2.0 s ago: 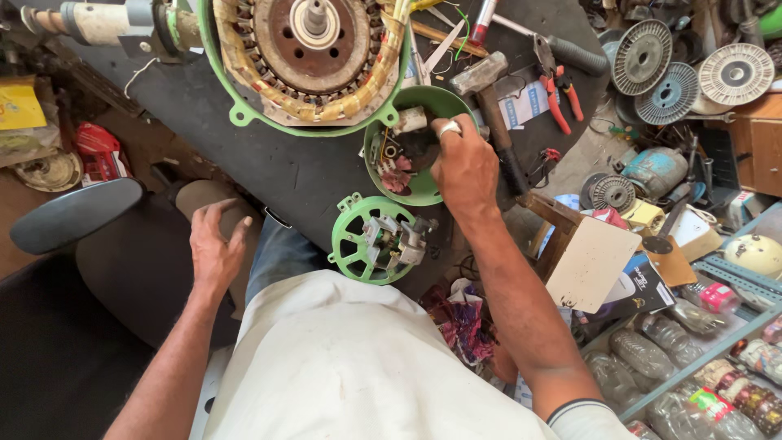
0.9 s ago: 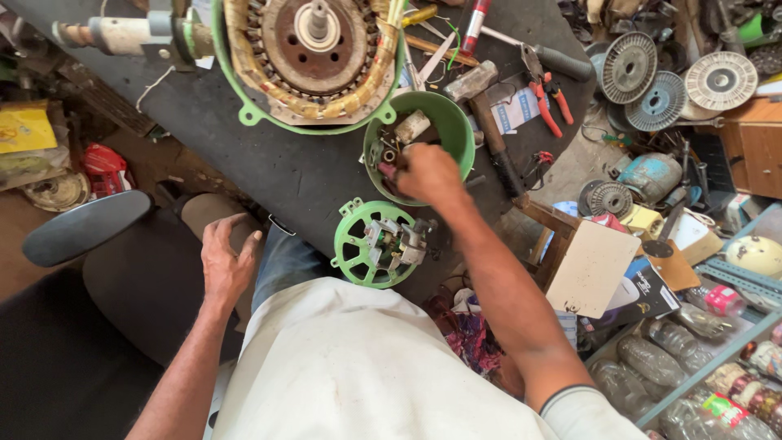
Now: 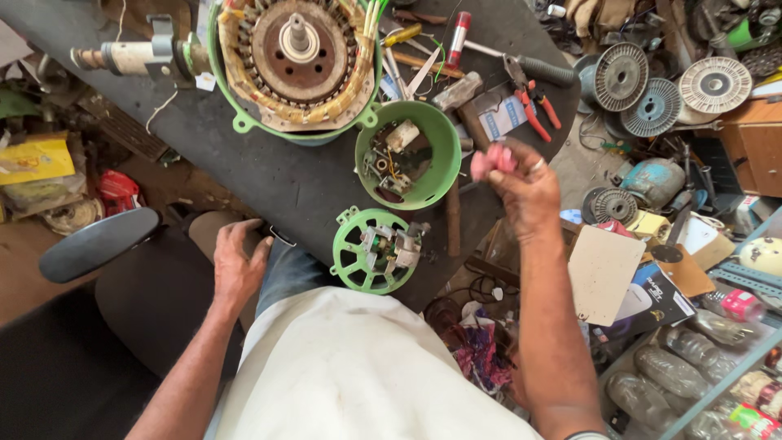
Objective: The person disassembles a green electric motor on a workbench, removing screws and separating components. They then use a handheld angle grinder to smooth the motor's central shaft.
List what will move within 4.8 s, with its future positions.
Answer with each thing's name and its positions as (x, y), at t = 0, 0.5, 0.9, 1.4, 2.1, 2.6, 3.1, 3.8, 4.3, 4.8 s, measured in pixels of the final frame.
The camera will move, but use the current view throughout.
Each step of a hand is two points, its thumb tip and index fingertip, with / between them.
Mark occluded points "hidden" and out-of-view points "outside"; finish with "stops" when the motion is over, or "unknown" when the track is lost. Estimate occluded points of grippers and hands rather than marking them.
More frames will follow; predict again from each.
green bowl-shaped fan cover: (408, 155) (408, 155) (408, 155) (408, 155) (406, 152) (378, 159) (300, 181) (303, 184) stops
pink rag: (492, 161) (580, 182) hidden hidden hidden hidden hidden hidden hidden hidden
maroon cloth: hidden hidden hidden hidden hidden hidden (383, 176) (442, 141) (459, 121) (459, 121)
white capacitor with wires: (402, 136) (402, 136) (402, 136) (402, 136) (394, 130) (367, 137) (292, 159) stops
steel socket wrench: hidden hidden hidden hidden hidden hidden (385, 133) (385, 133) (394, 148) (414, 76)
pile of screws and nuts: (386, 169) (386, 169) (386, 169) (386, 169) (386, 162) (361, 175) (290, 197) stops
left hand: (268, 240)/(256, 220) (268, 238)/(255, 217) (276, 236)/(263, 216) (284, 232)/(273, 212) (361, 176)/(341, 149) (337, 183)/(320, 144) (270, 217)/(256, 183) stops
right hand: (495, 173)/(504, 147) (574, 169)/(587, 161) (398, 155)/(408, 129) (403, 144)/(408, 112) (444, 169)/(458, 141) (421, 179)/(434, 146) (403, 164)/(399, 145) (466, 128)/(459, 116) (393, 158)/(382, 154) (408, 87)/(417, 69)

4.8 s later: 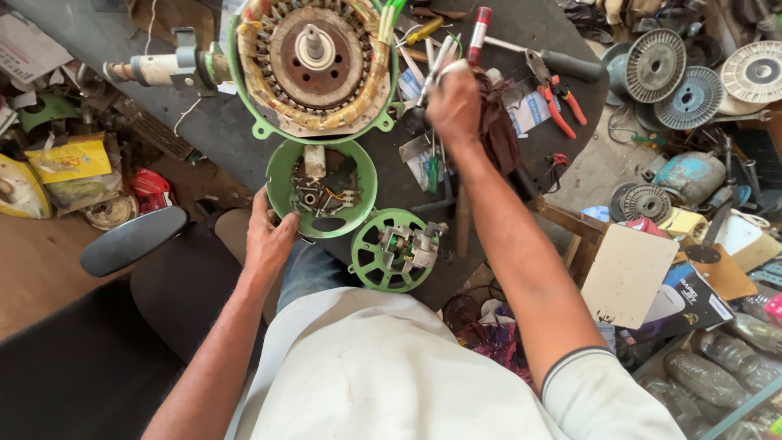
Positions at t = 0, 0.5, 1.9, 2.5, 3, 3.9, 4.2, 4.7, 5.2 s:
green bowl-shaped fan cover: (321, 186) (322, 187) (325, 181) (328, 180) (391, 169) (415, 136) (411, 143) (396, 152) (400, 155)
white capacitor with wires: (315, 161) (315, 162) (317, 160) (319, 158) (387, 146) (382, 153) stops
steel socket wrench: (434, 71) (421, 48) hidden hidden hidden hidden hidden hidden hidden
pile of screws and nuts: (313, 198) (313, 198) (315, 195) (317, 196) (381, 186) hidden hidden hidden hidden
left hand: (294, 214)/(277, 183) (295, 216)/(278, 183) (299, 211)/(281, 178) (299, 214)/(279, 178) (357, 195)/(343, 159) (363, 154)/(369, 142) (367, 154)/(370, 138) (372, 158)/(371, 143) (368, 151)/(372, 139)
right hand: (428, 81)/(437, 62) (424, 82)/(422, 92) (420, 164)/(428, 150) (405, 156)/(404, 145) (435, 173)/(421, 128) (407, 171)/(423, 106) (404, 175)/(418, 116) (386, 187)/(400, 132) (387, 195)/(408, 139)

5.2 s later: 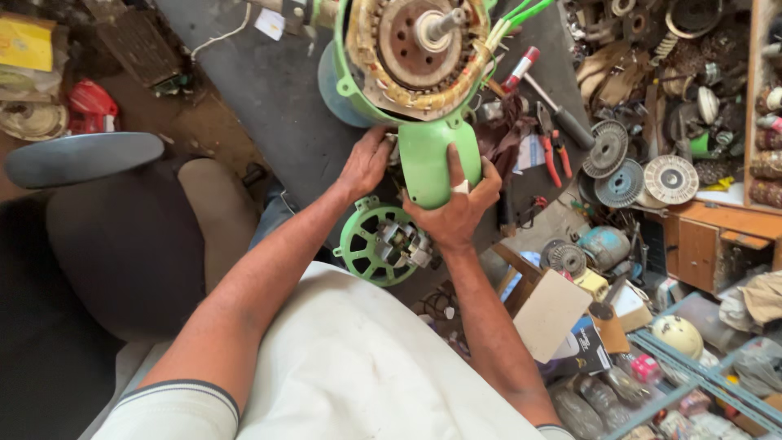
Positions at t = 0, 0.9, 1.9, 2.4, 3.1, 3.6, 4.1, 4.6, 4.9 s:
green bowl-shaped fan cover: (437, 160) (469, 151) (545, 178) (548, 165) (572, 52) (541, 70) (559, 84) stops
left hand: (387, 143)/(392, 132) (384, 131)/(382, 125) (398, 141)/(400, 115) (408, 145)/(396, 118) (405, 138)/(401, 120) (397, 137)/(398, 119) (380, 149)/(382, 125) (388, 153)/(388, 132) (373, 136)/(377, 121)
right hand: (406, 194)/(456, 148) (450, 172)/(475, 137) (425, 218)/(466, 130) (517, 161)/(547, 113) (562, 82)/(544, 70) (533, 113)/(538, 108) (435, 184)/(438, 171) (426, 177)/(430, 153) (433, 172)/(438, 155)

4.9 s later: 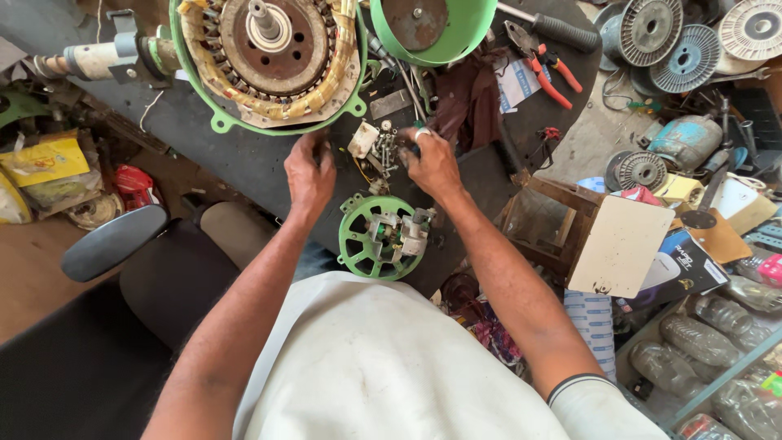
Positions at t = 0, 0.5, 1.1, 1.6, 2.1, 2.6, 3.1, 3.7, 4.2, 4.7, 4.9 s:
white capacitor with wires: (363, 139) (363, 139) (353, 138) (333, 142) (333, 155) (337, 163) (334, 172) stops
small blue-grey metal plate: hidden (331, 141) hidden hidden (318, 168) stops
left hand: (324, 141)/(323, 124) (324, 145)/(319, 128) (344, 160)/(354, 130) (341, 163)/(322, 133) (335, 172)/(316, 142) (336, 180)/(329, 168) (330, 210)/(322, 199) (390, 264)/(370, 209) (389, 261)/(372, 217) stops
right hand: (404, 150)/(402, 131) (400, 148)/(387, 127) (410, 164)/(390, 154) (407, 170)/(389, 161) (406, 170)/(386, 165) (353, 139)/(355, 130) (410, 168)/(410, 161) (394, 212)/(384, 207) (392, 201)/(385, 199) (384, 205)/(383, 196) (392, 197)/(382, 188)

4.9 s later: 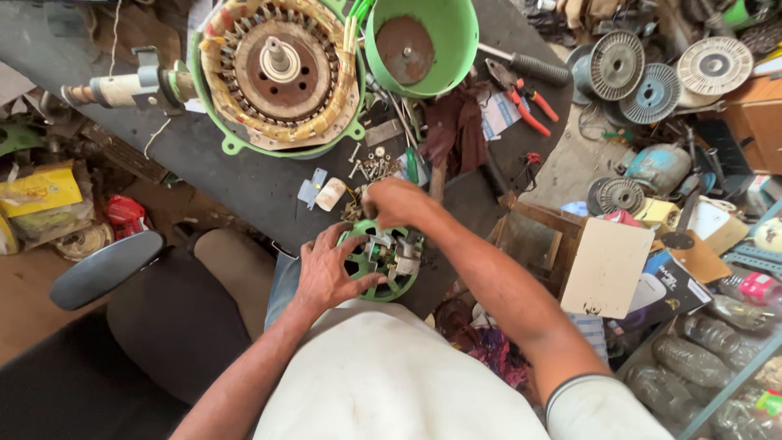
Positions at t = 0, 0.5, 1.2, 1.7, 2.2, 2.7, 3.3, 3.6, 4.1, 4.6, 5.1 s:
green-handled screwdriver: (411, 163) (406, 169) (413, 256) (387, 256) (384, 253) (384, 253) (377, 249) (386, 252) (379, 251) stops
right hand: (386, 220)/(376, 211) (402, 179)/(411, 158) (432, 269)/(426, 251) (408, 272)/(394, 252) (405, 268)/(391, 248) (408, 267)/(390, 248) (384, 267)/(373, 251) (393, 261)/(388, 239) (388, 266)/(381, 241) (390, 255)/(388, 232) (388, 258)/(381, 237)

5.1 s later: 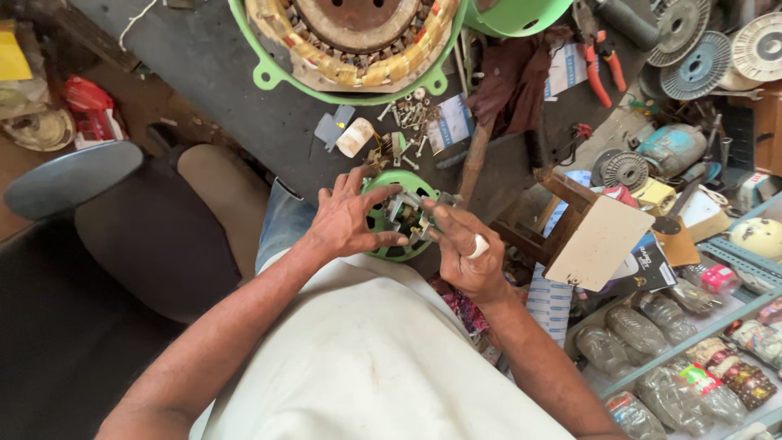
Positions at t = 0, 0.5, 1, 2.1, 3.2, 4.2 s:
green-handled screwdriver: (430, 216) (437, 211) (517, 135) (505, 134) stops
left hand: (400, 246)/(396, 188) (402, 245)/(398, 184) (374, 224)/(398, 192) stops
right hand: (430, 225)/(437, 207) (434, 216)/(448, 188) (521, 135)/(544, 136) (423, 190)/(393, 166) (409, 189)/(393, 172) (417, 133)/(422, 104)

